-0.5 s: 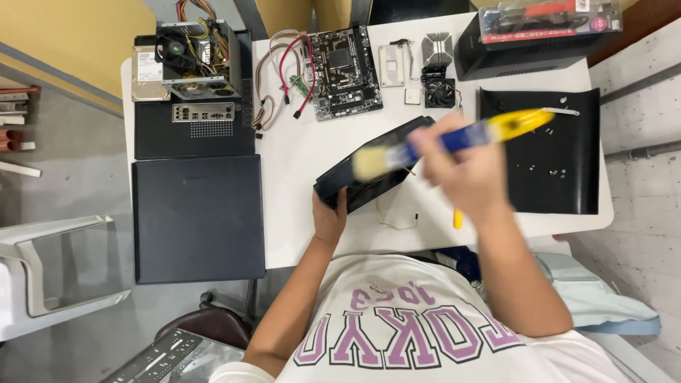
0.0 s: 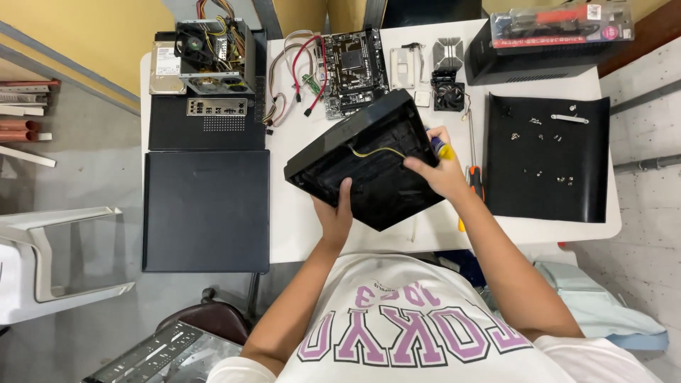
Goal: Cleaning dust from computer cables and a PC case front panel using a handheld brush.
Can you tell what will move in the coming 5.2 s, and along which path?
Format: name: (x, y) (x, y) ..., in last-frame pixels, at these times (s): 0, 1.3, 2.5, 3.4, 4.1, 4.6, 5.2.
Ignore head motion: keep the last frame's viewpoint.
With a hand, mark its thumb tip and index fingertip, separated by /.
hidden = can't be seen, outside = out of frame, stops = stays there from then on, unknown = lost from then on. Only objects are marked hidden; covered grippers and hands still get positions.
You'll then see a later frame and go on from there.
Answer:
black PC case front panel: (367, 160) (395, 174) (397, 178) (395, 176) (400, 147) (370, 168) (370, 152)
blue and yellow paintbrush: (442, 149) (331, 209) (532, 135) (538, 126) (442, 121) (379, 151) (374, 247)
left hand: (352, 177)/(327, 162) (331, 203)/(320, 198) (336, 208)/(324, 200) (339, 200)/(323, 197) (345, 187)/(304, 149) (343, 175)/(343, 166) (330, 199)/(330, 169)
right hand: (407, 158)/(428, 145) (319, 217)/(311, 207) (530, 130)/(518, 134) (535, 122)/(534, 119) (403, 159)/(432, 137) (374, 163)/(355, 143) (363, 245)/(333, 221)

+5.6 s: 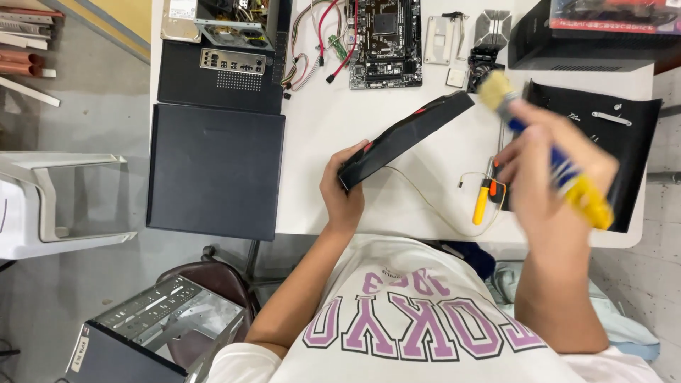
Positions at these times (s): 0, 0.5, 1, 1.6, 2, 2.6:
black PC case front panel: (405, 136) (390, 137) (385, 144) (393, 167) (378, 164) (343, 149)
blue and yellow paintbrush: (545, 149) (593, 93) (515, 142) (453, 79) (390, 82) (341, 203)
left hand: (352, 172)/(361, 147) (346, 162)/(345, 147) (286, 166)/(309, 147) (346, 212)/(351, 183) (341, 169)/(341, 171) (333, 192)/(338, 168)
right hand: (539, 127)/(513, 102) (582, 85)/(577, 76) (505, 137)/(518, 139) (428, 66)/(440, 77) (379, 93)/(382, 90) (365, 195)/(347, 190)

